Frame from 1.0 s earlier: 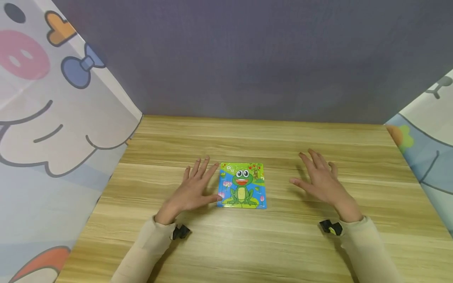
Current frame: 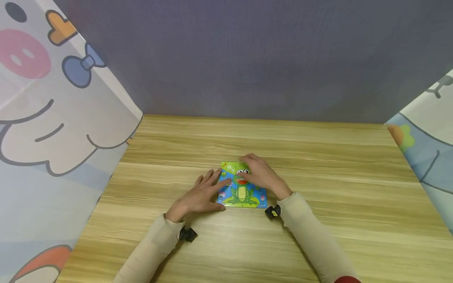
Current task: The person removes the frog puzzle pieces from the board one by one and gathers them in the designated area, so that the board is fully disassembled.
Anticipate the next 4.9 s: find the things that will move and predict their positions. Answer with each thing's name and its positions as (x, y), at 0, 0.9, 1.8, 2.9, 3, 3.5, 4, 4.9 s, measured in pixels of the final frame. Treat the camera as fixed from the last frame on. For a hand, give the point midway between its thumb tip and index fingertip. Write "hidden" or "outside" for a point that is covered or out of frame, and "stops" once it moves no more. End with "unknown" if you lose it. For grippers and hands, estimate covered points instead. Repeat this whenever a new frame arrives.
green and blue puzzle piece with white flowers: (229, 170) (229, 170) (229, 170) (229, 170) (231, 170) (246, 167) (266, 165) (294, 167)
right hand: (238, 168) (226, 172) (225, 172) (228, 171) (228, 170) (244, 168) (267, 166) (297, 168)

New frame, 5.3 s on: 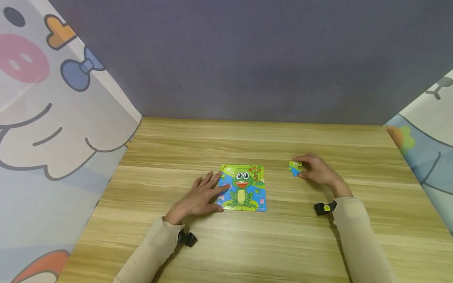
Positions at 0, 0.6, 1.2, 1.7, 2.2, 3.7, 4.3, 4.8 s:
right hand: (298, 170) (299, 169) (299, 168) (281, 163) (260, 168) (232, 177) stops

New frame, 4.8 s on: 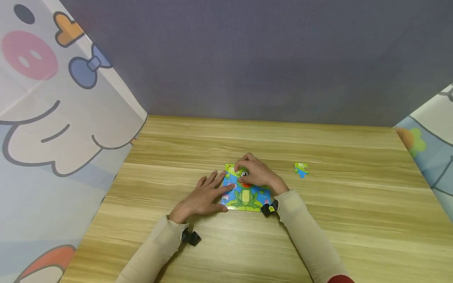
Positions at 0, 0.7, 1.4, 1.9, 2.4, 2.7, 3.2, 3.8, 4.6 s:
puzzle piece with frog eyes: (243, 172) (247, 172) (248, 173) (258, 171) (278, 171) (293, 170) (314, 170) (322, 171) (322, 172)
right hand: (235, 178) (239, 175) (243, 176) (253, 174) (274, 172) (290, 171) (312, 171) (322, 172) (322, 173)

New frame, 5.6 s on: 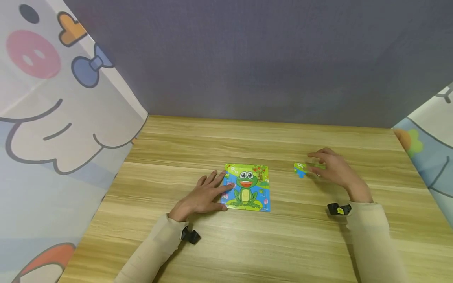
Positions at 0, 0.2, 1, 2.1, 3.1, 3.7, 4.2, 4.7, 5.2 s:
green puzzle piece with fruit tree: (260, 175) (260, 175) (260, 175) (260, 175) (261, 174) (261, 174) (264, 174) (287, 171) (307, 171)
right hand: (312, 164) (294, 164) (254, 180) (254, 184) (254, 178) (255, 179) (260, 176) (286, 173) (306, 173)

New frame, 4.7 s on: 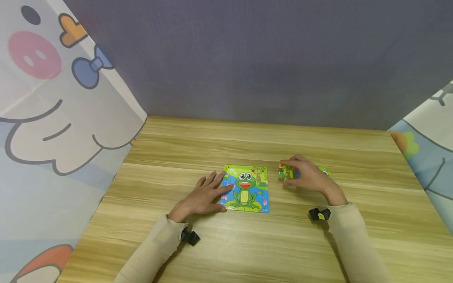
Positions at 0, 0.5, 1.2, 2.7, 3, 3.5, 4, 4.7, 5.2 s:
green puzzle piece with fruit tree: (286, 172) (306, 172) (327, 173) (341, 175) stops
right hand: (284, 175) (304, 175) (327, 176) (343, 178) (343, 177) (322, 171) (285, 170) (241, 182) (234, 187)

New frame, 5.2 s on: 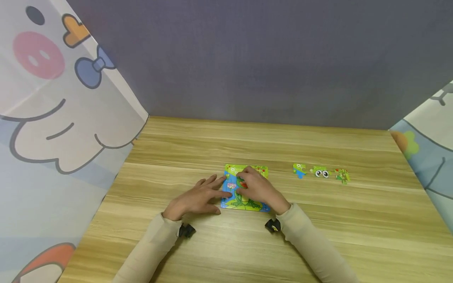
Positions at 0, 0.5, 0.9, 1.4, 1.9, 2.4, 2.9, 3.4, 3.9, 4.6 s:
blue puzzle piece with pink lotus: (231, 186) (231, 185) (231, 185) (231, 185) (232, 185) (234, 185) (244, 181) (263, 181) (283, 180) (300, 185)
right hand: (235, 186) (234, 190) (234, 190) (233, 190) (233, 191) (236, 190) (245, 186) (266, 186) (286, 186) (305, 189)

